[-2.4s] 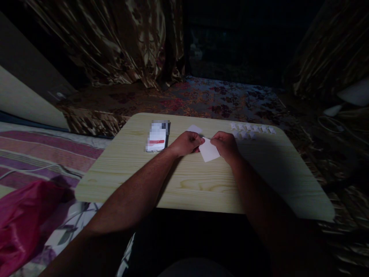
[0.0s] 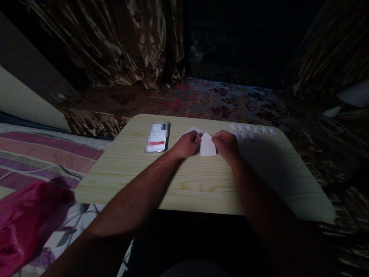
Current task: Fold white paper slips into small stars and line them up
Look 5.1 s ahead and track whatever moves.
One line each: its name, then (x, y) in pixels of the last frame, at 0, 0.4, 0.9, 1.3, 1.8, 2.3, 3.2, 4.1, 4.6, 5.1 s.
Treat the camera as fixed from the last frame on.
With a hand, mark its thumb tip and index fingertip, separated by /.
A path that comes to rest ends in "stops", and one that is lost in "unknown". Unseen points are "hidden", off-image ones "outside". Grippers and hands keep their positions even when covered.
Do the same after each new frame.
white paper slip with folds: (208, 145) (207, 144) (207, 146) (207, 151) stops
left hand: (202, 139)/(199, 143) (205, 138)/(202, 140) (206, 140)/(202, 142) (207, 143)/(203, 146) (208, 145)/(204, 147) (208, 146)/(205, 148) (206, 144)/(206, 145) (207, 144)/(204, 146) (208, 146)/(203, 149) (209, 148)/(203, 150)

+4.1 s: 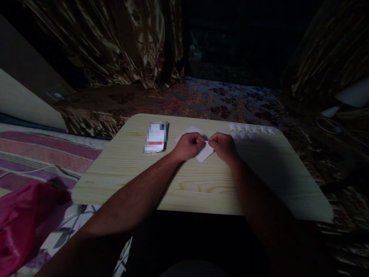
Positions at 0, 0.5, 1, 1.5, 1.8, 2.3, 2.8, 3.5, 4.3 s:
white paper slip with folds: (205, 152) (205, 152) (205, 153) (205, 153) (204, 151) (203, 146) (201, 140) (202, 134) (203, 128)
left hand: (205, 144)/(202, 146) (207, 146)/(202, 149) (207, 148)/(202, 150) (206, 147)/(201, 149) (205, 146)/(201, 149) (203, 141)/(200, 143) (202, 136)/(198, 138) (203, 138)/(200, 135) (204, 136)/(200, 140)
right hand: (210, 143)/(209, 144) (209, 143)/(208, 144) (208, 144)/(208, 145) (208, 143)/(207, 144) (208, 143)/(207, 144) (210, 142)/(209, 143) (209, 140)/(208, 141) (210, 136)/(210, 137) (208, 134)/(211, 136)

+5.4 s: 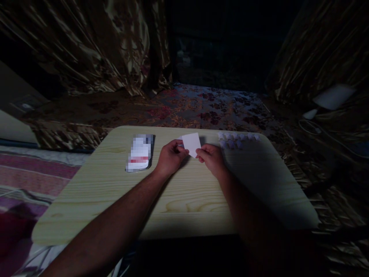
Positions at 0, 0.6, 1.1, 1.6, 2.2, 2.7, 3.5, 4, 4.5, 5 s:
white paper slip with folds: (192, 144) (193, 153) (192, 157) (192, 159) (191, 159) (193, 153) (195, 153) (195, 153) (196, 152) (193, 151)
left hand: (190, 151)/(186, 145) (189, 150)/(187, 152) (187, 151)/(186, 148) (186, 151)/(184, 149) (185, 150)/(185, 148) (186, 148)/(184, 150) (186, 150)/(184, 152) (183, 145)/(184, 153) (188, 149)/(186, 151) (192, 155)/(189, 151)
right hand: (196, 150)/(198, 155) (196, 149)/(198, 152) (195, 152)/(193, 148) (195, 154)/(190, 149) (193, 151)/(191, 152) (195, 151)/(198, 153) stops

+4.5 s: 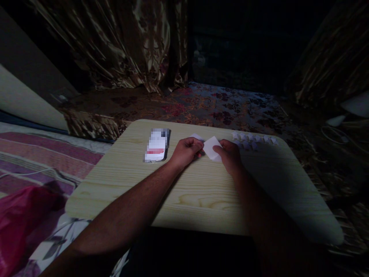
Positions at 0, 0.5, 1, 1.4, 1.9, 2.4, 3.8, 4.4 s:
left hand: (205, 144)/(203, 147) (209, 151)/(205, 147) (211, 154)/(210, 142) (205, 153)/(208, 143) (204, 146)/(206, 140) (201, 146)/(206, 142) (208, 149)/(206, 145) (209, 147)/(202, 151)
right hand: (213, 147)/(215, 150) (213, 146)/(214, 150) (214, 144)/(212, 151) (214, 147)/(212, 147) (214, 147)/(210, 143) (217, 148)/(211, 146) (210, 149)/(212, 150) (209, 150)/(210, 150)

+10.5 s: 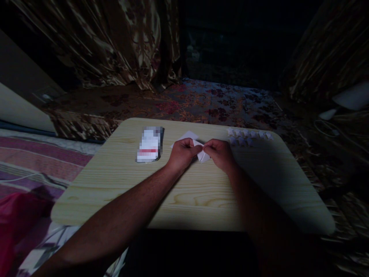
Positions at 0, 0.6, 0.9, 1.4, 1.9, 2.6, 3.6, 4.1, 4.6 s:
left hand: (204, 147)/(196, 150) (205, 147)/(196, 150) (203, 145)/(197, 148) (199, 142)/(194, 146) (196, 140)/(196, 143) (204, 147)/(196, 152) (204, 148)/(197, 150) (203, 148)/(197, 150) (201, 143)/(195, 147)

